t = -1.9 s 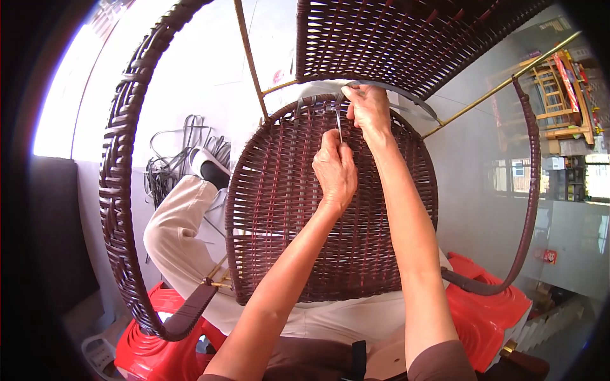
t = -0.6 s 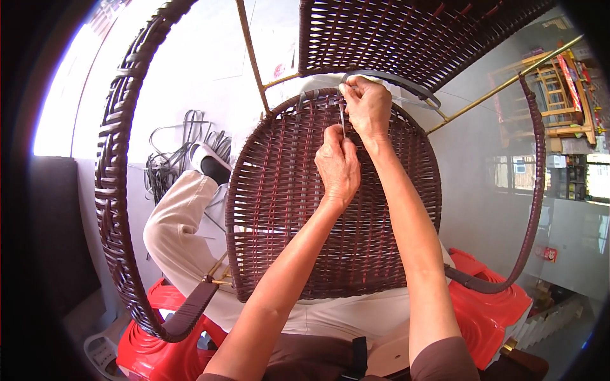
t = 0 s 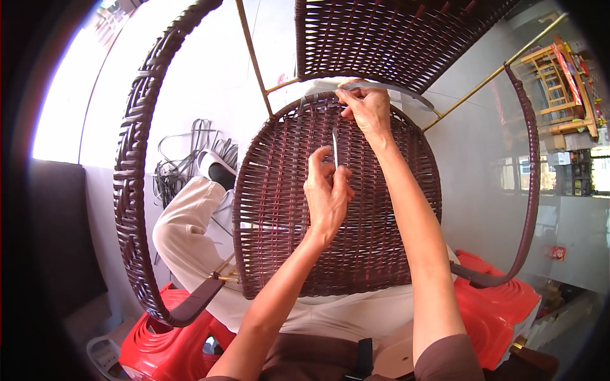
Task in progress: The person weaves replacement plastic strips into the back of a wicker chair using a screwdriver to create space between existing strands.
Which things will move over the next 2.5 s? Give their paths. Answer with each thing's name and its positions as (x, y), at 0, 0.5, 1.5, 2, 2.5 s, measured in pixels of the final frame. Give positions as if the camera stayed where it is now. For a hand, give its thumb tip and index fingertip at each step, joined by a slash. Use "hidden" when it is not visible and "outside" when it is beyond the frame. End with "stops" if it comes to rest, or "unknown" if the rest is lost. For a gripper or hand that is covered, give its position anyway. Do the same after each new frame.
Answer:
yellow and black screwdriver: (335, 164) (313, 158) (345, 190) stops
gray plastic weaving strip: (405, 91) (403, 88) (380, 99) (377, 122) (377, 117)
left hand: (342, 167)/(330, 151) (319, 164)/(310, 148) (272, 107)/(277, 106) (317, 118)/(320, 117) (283, 127)/(291, 130)
right hand: (336, 92)/(339, 89) (335, 92)/(337, 92) (368, 169)/(371, 162) (371, 176)/(372, 169) (370, 176)/(371, 168)

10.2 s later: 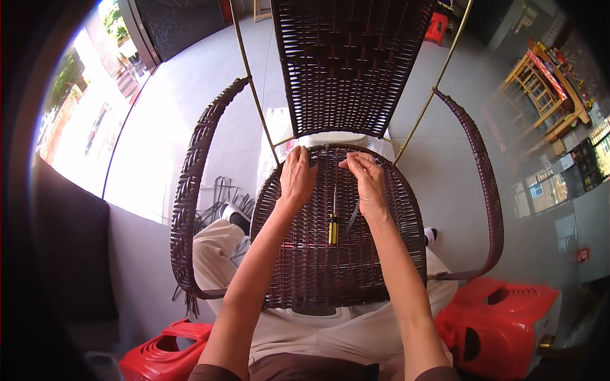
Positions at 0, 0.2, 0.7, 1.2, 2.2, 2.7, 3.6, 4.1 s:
yellow and black screwdriver: (334, 216) (334, 216) (334, 216) (334, 216) (334, 216) (334, 216) (339, 212) (376, 212)
gray plastic weaving strip: (356, 210) (342, 193) (308, 202) (327, 175) (341, 219) (330, 228) (340, 251) (344, 237)
left hand: (315, 168)/(303, 146) (326, 165)/(311, 142) (319, 162)/(313, 151) (323, 160)/(318, 146) (325, 237)/(319, 208) (308, 230)/(304, 211) (345, 292)/(355, 296) (360, 321)/(366, 327)
right hand: (351, 155)/(343, 161) (348, 144)/(338, 157) (317, 150)/(312, 170) (307, 184)/(314, 195) (350, 256)/(339, 253) (335, 283)/(324, 283) (334, 226)/(342, 204) (344, 263)/(337, 248)

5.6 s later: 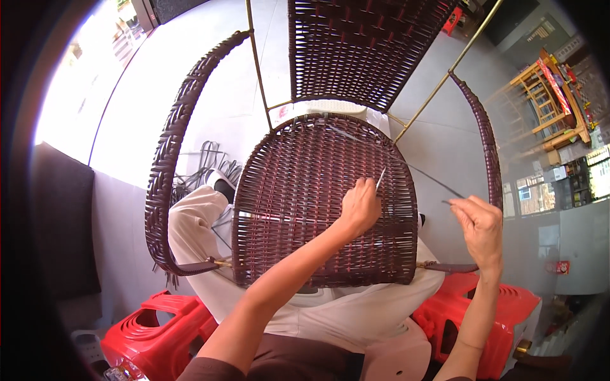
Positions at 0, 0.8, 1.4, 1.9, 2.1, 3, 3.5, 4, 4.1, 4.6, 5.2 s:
yellow and black screwdriver: (376, 189) (323, 151) (323, 150) (324, 153) (324, 152) (325, 152) (325, 152) stops
gray plastic weaving strip: (405, 164) (395, 142) (395, 142) (384, 164) (371, 189) (361, 169) (358, 162) stops
left hand: (372, 197)/(367, 189) (328, 151)/(333, 162) (331, 154)/(323, 158) (329, 158)/(326, 166) (331, 160)/(327, 165) (334, 162)/(329, 164) (334, 161)/(329, 163) (325, 163)/(325, 171) stops
right hand: (455, 210)/(455, 202) (472, 174)/(474, 169) (472, 173)/(473, 168) (440, 143)/(434, 138) (394, 134)/(390, 131) (343, 118)/(339, 118) (331, 119)/(327, 117) (329, 117)/(325, 116) (328, 116)/(324, 116) (319, 117)/(322, 117) (311, 117)/(319, 118)

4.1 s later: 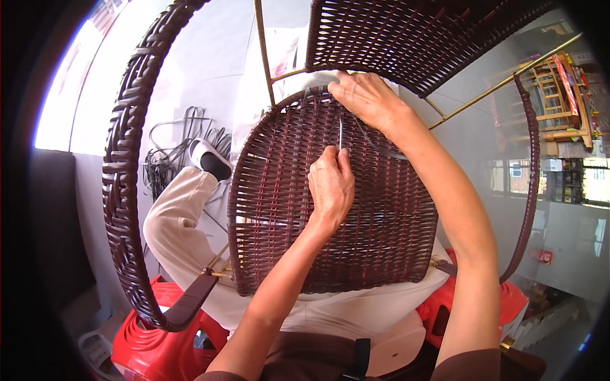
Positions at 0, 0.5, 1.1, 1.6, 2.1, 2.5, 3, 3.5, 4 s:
gray plastic weaving strip: (383, 152) (382, 152) (380, 153) (380, 154) (383, 148) (414, 105) (418, 108) stops
right hand: (345, 89)/(340, 87) (334, 89)/(336, 89) (324, 90)/(333, 89) (334, 90)/(335, 92) (354, 90)/(345, 84) (358, 100)/(361, 101) (345, 87)/(345, 94) (339, 90)/(345, 95) (341, 93)/(347, 98)

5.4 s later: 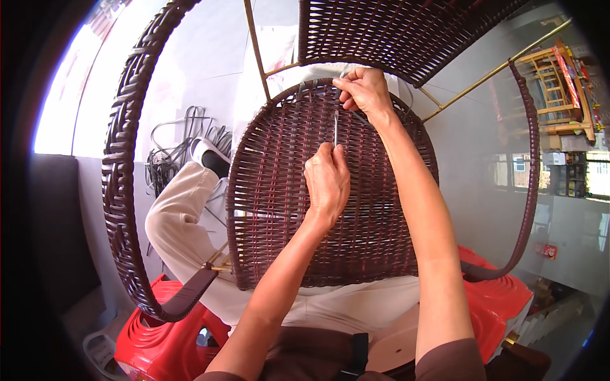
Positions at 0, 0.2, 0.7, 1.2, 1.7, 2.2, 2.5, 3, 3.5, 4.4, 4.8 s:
yellow and black screwdriver: (335, 145) (337, 144) (337, 145) (337, 144) (338, 143) (340, 144) (340, 145) (339, 144) (339, 145) (316, 154) (284, 163)
gray plastic weaving strip: (410, 95) (411, 97) (411, 97) (411, 97) (411, 98) (413, 96) (415, 96) (413, 94) (411, 92) (402, 87) (397, 87)
left hand: (338, 145)/(337, 162) (340, 144)/(337, 159) (340, 145)/(335, 158) (340, 145)/(337, 153) (340, 143)/(337, 152) (343, 146)/(339, 149) (343, 146)/(338, 148) (342, 146)/(337, 148) (343, 147)/(338, 148) (317, 161)/(322, 159) (287, 172)/(291, 170)
right hand: (334, 79)/(341, 86) (334, 79)/(341, 85) (335, 79)/(340, 85) (334, 79)/(341, 85) (335, 78)/(341, 85) (336, 78)/(344, 86) (334, 81)/(341, 87) (333, 84)/(339, 88) (331, 86)/(340, 90) (340, 90)/(346, 95) (333, 116)/(346, 126)

